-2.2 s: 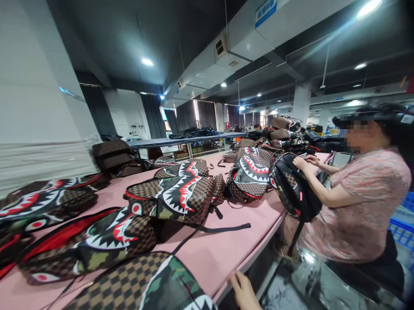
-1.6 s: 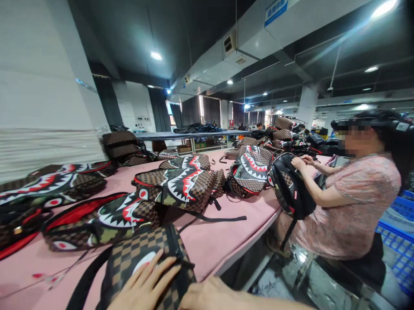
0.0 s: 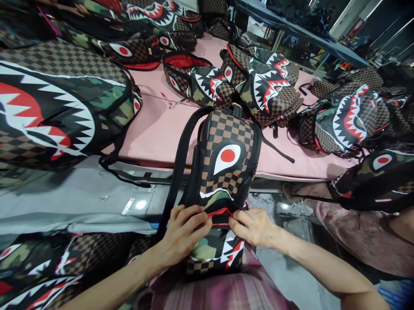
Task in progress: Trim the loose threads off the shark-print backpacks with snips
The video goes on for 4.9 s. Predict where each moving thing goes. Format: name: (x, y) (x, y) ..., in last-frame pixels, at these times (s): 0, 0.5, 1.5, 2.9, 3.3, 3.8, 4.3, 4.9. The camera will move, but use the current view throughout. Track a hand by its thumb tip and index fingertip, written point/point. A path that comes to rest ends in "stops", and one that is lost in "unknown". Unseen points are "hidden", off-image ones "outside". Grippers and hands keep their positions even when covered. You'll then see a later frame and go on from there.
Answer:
checkered and camo shark-print backpack: (220, 194) (222, 196) (218, 190) (220, 202) (225, 199) (222, 196) stops
small black thread snips: (223, 226) (229, 220) (223, 209) (235, 206) (246, 207) hidden hidden (226, 209)
right hand: (236, 223)/(231, 223) (240, 221)/(233, 208) (228, 212)/(221, 208) (237, 211)/(233, 202) (246, 213)/(242, 205) (230, 207)/(233, 210) stops

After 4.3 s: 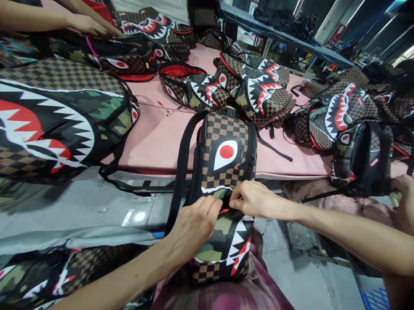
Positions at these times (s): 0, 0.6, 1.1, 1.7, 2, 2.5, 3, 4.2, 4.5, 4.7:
small black thread snips: hidden (229, 207) (241, 204) (223, 211) (219, 210) (240, 194) (249, 211) hidden hidden hidden
left hand: (211, 209)/(218, 209) (212, 207)/(219, 208) (212, 215)/(219, 214) (215, 219)/(220, 220) (211, 218)/(219, 219) (211, 216)/(218, 219) (221, 208)/(225, 214) (220, 207)/(223, 215) (217, 207)/(214, 215) (213, 207)/(213, 214)
right hand: (234, 204)/(233, 208) (235, 205)/(234, 209) (237, 210)/(236, 206) (236, 201)/(221, 212) (232, 200)/(223, 210) (235, 198)/(235, 198) (253, 209)/(242, 214) (235, 211)/(239, 220) (236, 210)/(239, 219) (237, 210)/(237, 215)

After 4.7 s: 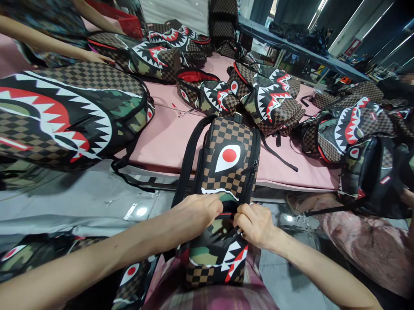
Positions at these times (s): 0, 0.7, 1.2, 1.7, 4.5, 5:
checkered and camo shark-print backpack: (223, 200) (220, 199) (222, 198) (223, 199) (255, 164) (265, 175)
left hand: (213, 211)/(213, 218) (209, 213)/(213, 220) (208, 212)/(214, 216) (208, 204)/(212, 214) (249, 173)/(269, 155) (262, 175)/(292, 173)
right hand: (237, 217)/(237, 222) (227, 211)/(234, 216) (229, 211)/(232, 214) (235, 211)/(235, 208) (250, 203)/(253, 201) unknown

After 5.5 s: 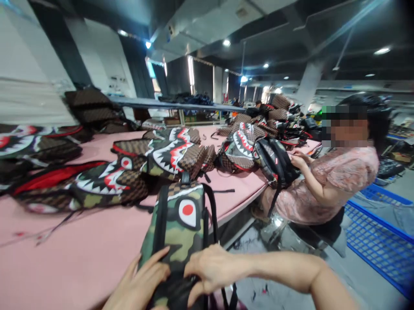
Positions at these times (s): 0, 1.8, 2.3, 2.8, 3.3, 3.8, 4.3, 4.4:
checkered and camo shark-print backpack: (178, 254) (159, 267) (161, 233) (163, 204) (158, 200) (163, 202) (146, 201) (137, 196)
left hand: (167, 304)/(168, 282) (140, 286)/(147, 274) unknown
right hand: (186, 304)/(186, 281) (171, 306)/(165, 297) unknown

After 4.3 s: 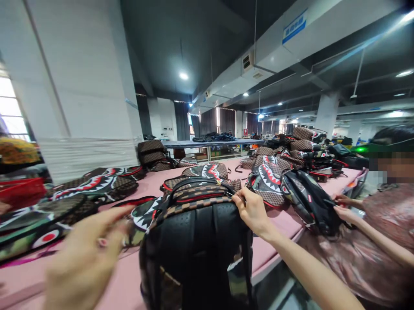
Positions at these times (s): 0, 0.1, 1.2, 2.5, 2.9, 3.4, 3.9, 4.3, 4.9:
checkered and camo shark-print backpack: (197, 250) (195, 245) (202, 248) (210, 273) (216, 280) (206, 279) (209, 251) (203, 259) (200, 264)
small black thread snips: hidden hidden hidden hidden hidden hidden hidden (245, 238) (246, 226)
left hand: (156, 225)/(161, 203) (205, 223)/(205, 203) (185, 229)/(184, 212) (238, 288)/(223, 271) (243, 291)/(244, 243) unknown
right hand: (233, 194)/(234, 199) (233, 196)/(233, 202) (238, 215)/(230, 205) (197, 201)/(215, 203) (204, 207)/(217, 210) (219, 205)/(222, 208) (249, 238)/(255, 247) (232, 245)/(248, 246) (235, 230)/(233, 236)

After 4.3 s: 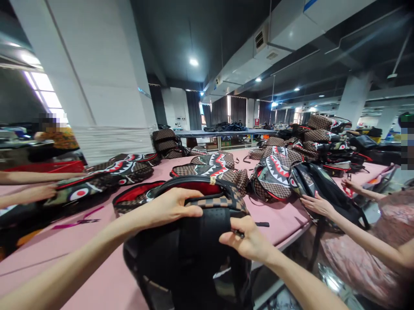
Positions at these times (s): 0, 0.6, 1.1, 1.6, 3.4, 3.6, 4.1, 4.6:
checkered and camo shark-print backpack: (191, 250) (189, 254) (191, 268) outside (171, 309) (175, 290) (189, 272) (186, 284)
small black thread snips: (238, 233) (241, 220) (249, 225) hidden (229, 234) (228, 234) (238, 233) (238, 237)
left hand: (205, 212)/(209, 205) (168, 243)/(184, 244) (201, 258)/(207, 253) (160, 216)/(172, 214) (166, 216)/(168, 214) (195, 201)/(198, 198) (217, 206)/(211, 213) (210, 202)/(211, 201)
right hand: (223, 239)/(241, 242) (228, 224)/(227, 229) (234, 225)/(239, 230) (208, 206)/(212, 208) (220, 232)/(222, 236) (220, 234)/(221, 239) (234, 231)/(227, 246) (235, 238)/(224, 245)

